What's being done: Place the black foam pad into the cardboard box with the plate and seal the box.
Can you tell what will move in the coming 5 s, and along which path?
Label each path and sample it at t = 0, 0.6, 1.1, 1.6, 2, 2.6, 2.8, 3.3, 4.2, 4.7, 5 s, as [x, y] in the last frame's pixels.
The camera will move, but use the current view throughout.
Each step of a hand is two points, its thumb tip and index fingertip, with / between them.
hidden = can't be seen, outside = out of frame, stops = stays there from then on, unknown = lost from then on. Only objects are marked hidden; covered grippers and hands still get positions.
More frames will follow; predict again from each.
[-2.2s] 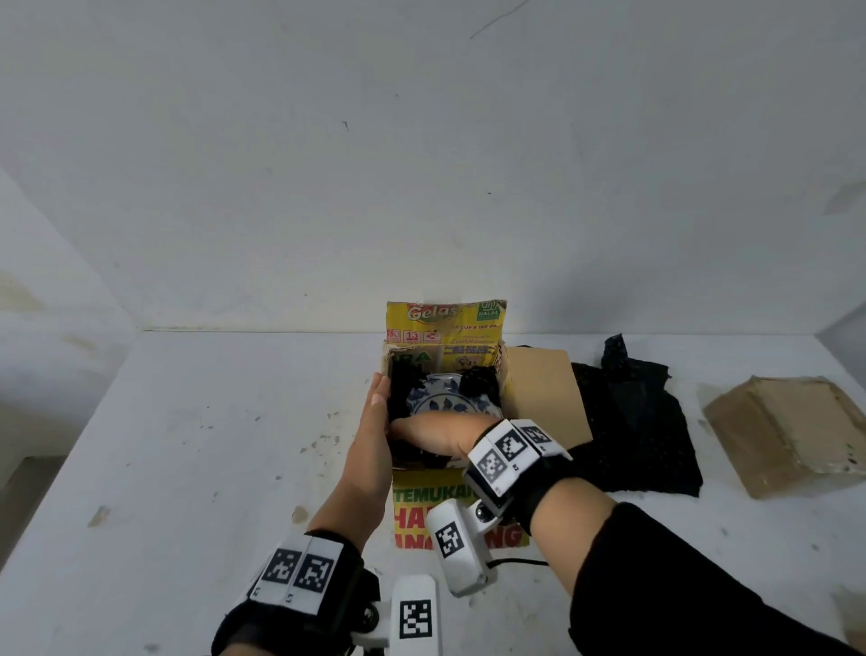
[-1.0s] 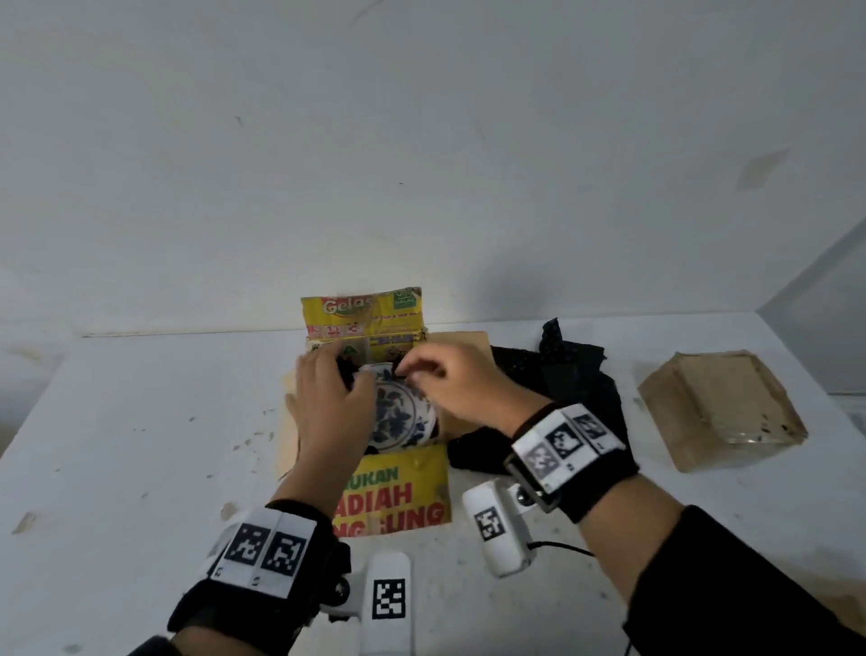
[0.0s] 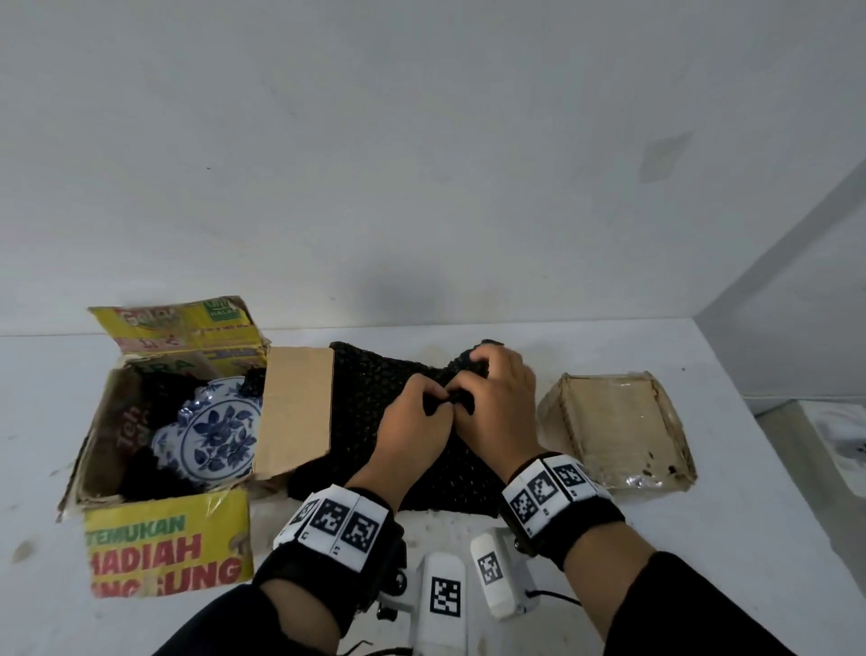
large black foam pad: [399, 422] [399, 422] [399, 422] [399, 422] [399, 422] [399, 422] [399, 422] [380, 457] [433, 441] [448, 391] [248, 397]
small black foam piece: [457, 379] [282, 342] [238, 417] hidden hidden hidden hidden hidden hidden hidden hidden
left hand: [447, 400]/[449, 393] [241, 371]/[224, 365] [95, 419]/[137, 395] [39, 430]/[108, 396] [35, 427]/[112, 389] [27, 437]/[106, 392] [55, 417]/[126, 395] [318, 426]/[334, 387] [382, 485]/[356, 430] [363, 438]/[388, 368] [149, 434]/[94, 362]
right hand: [453, 406]/[453, 397] [303, 344]/[261, 331] [223, 442]/[218, 455] [199, 460]/[260, 475] [173, 472]/[206, 423] [178, 465]/[254, 493] [181, 461]/[247, 479] [363, 443]/[369, 415] [485, 448]/[489, 447] [497, 386]/[513, 370] [315, 412]/[318, 392]

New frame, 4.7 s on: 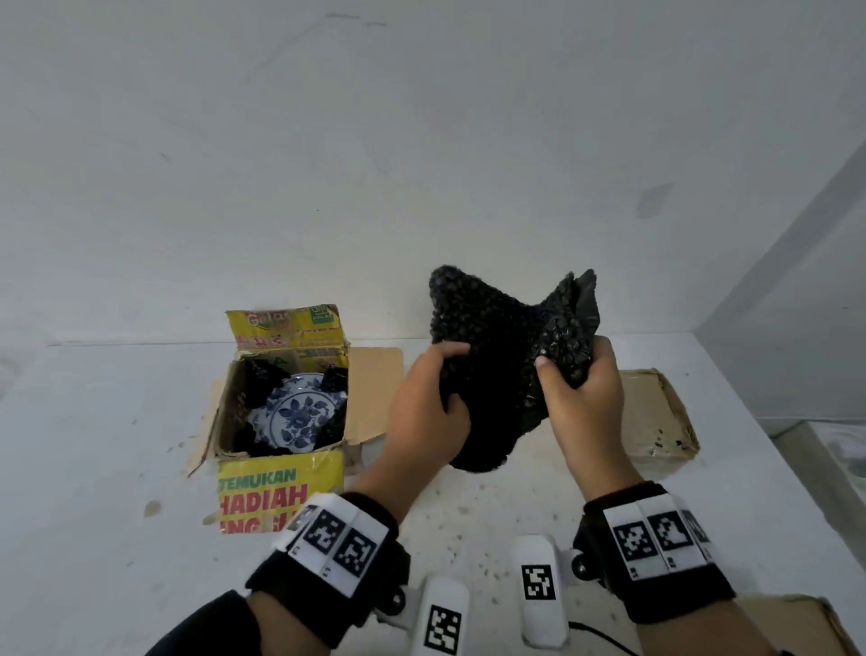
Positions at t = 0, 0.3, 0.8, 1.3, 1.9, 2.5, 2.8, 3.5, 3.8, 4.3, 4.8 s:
cardboard box with yellow printed flaps: [287, 411] [287, 411] [287, 411] [287, 411] [287, 411] [287, 411] [287, 411] [280, 404] [283, 404] [270, 402] [270, 398]
large black foam pad: [503, 365] [360, 369] [298, 397] [323, 384] [316, 388] [280, 388] [292, 398] [275, 399] hidden hidden hidden
left hand: [443, 397]/[462, 345] [285, 395]/[252, 341] [232, 414]/[224, 388] [203, 397]/[208, 368] [209, 398]/[229, 367] [209, 400]/[221, 367] [211, 402]/[224, 369] [164, 383]/[181, 376] [216, 431]/[261, 406] [228, 412]/[242, 399] [244, 414]/[201, 372]
right hand: [542, 356]/[554, 343] [412, 375]/[417, 358] [339, 395]/[373, 345] [257, 429]/[250, 383] [265, 427]/[262, 408] [251, 403]/[265, 387] [245, 416]/[306, 370] [378, 367]/[404, 340] [329, 393]/[324, 378] [310, 430]/[318, 405] [288, 281]/[303, 277]

